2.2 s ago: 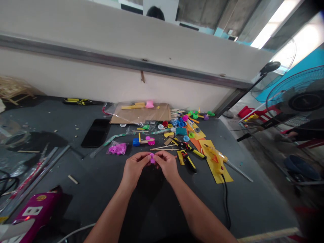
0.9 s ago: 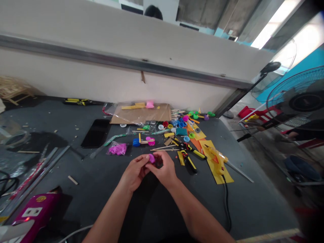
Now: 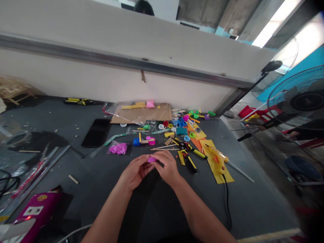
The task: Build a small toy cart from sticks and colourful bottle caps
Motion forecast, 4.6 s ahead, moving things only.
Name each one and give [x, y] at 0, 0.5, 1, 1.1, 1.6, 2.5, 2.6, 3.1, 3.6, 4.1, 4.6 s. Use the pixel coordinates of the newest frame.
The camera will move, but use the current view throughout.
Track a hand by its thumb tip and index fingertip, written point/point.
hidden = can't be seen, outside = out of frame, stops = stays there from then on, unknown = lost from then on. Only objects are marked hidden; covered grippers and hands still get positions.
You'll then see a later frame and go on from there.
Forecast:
left hand: [150, 157]/[150, 156] [150, 158]/[150, 156] [150, 156]/[152, 156] [151, 156]/[152, 156] [153, 156]/[154, 154] [154, 158]/[156, 160] [154, 159]/[155, 161] [154, 159]/[155, 161] [153, 157]/[154, 159] [153, 158]/[153, 157] [152, 156]/[152, 156]
right hand: [153, 161]/[149, 156] [152, 163]/[151, 158] [153, 163]/[153, 158] [153, 162]/[154, 157] [155, 160]/[156, 156] [152, 163]/[151, 158] [152, 163]/[152, 157] [152, 163]/[151, 158] [153, 161]/[152, 157] [154, 157]/[155, 155] [156, 156]/[155, 156]

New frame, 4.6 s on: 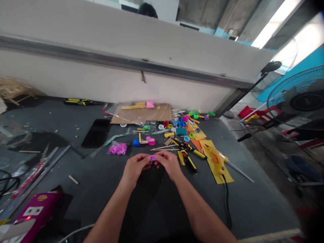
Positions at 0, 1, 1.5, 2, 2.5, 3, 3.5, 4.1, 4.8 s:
small lump of purple clay: [153, 158] [155, 157] [153, 157] [153, 159] [153, 158] [155, 160] [153, 159] [153, 161] [144, 162]
right hand: [155, 156]/[155, 156] [153, 159]/[154, 156] [153, 160]/[154, 153] [152, 161]/[151, 157] [153, 161]/[152, 156] [151, 163]/[151, 157] [154, 161]/[152, 158] [154, 162]/[152, 161] [150, 164]/[147, 163]

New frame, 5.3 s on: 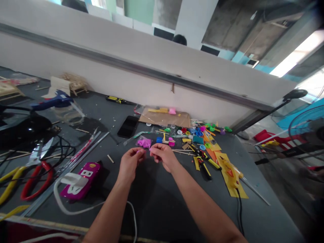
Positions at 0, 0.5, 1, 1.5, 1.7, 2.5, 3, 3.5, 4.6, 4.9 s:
small lump of purple clay: [141, 155] [144, 154] [146, 153] [172, 154] [173, 152] [170, 152] stops
left hand: [144, 150]/[143, 150] [134, 148]/[133, 148] [146, 151]/[145, 149] [172, 153]/[170, 154] stops
right hand: [150, 149]/[149, 151] [141, 141]/[142, 142] [154, 149]/[151, 145] [172, 155]/[171, 152] [175, 153]/[173, 150] [172, 155]/[170, 146] [170, 156]/[170, 149] [170, 156]/[170, 151] [171, 156]/[171, 151] [172, 154]/[172, 152]

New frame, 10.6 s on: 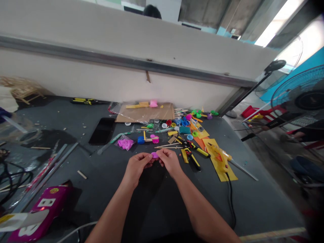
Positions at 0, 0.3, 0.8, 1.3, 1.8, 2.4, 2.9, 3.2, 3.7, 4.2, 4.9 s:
right hand: [156, 152]/[156, 156] [154, 155]/[155, 157] [154, 155]/[155, 153] [153, 160]/[152, 154] [152, 160]/[152, 154] [152, 160]/[151, 155] [152, 160]/[151, 155] [151, 162]/[151, 154] [152, 162]/[152, 155] [153, 161]/[152, 156] [154, 159]/[153, 153]

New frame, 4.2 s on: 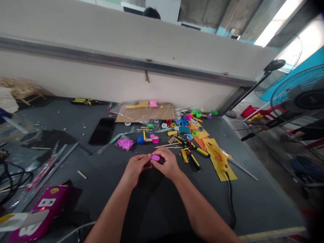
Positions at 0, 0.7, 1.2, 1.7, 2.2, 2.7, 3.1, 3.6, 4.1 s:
right hand: [153, 160]/[152, 156] [153, 159]/[153, 153] [152, 160]/[152, 154] [151, 160]/[152, 153] [152, 160]/[152, 153] [154, 159]/[149, 148] [154, 160]/[150, 146] [152, 158]/[152, 153] [152, 158]/[152, 153]

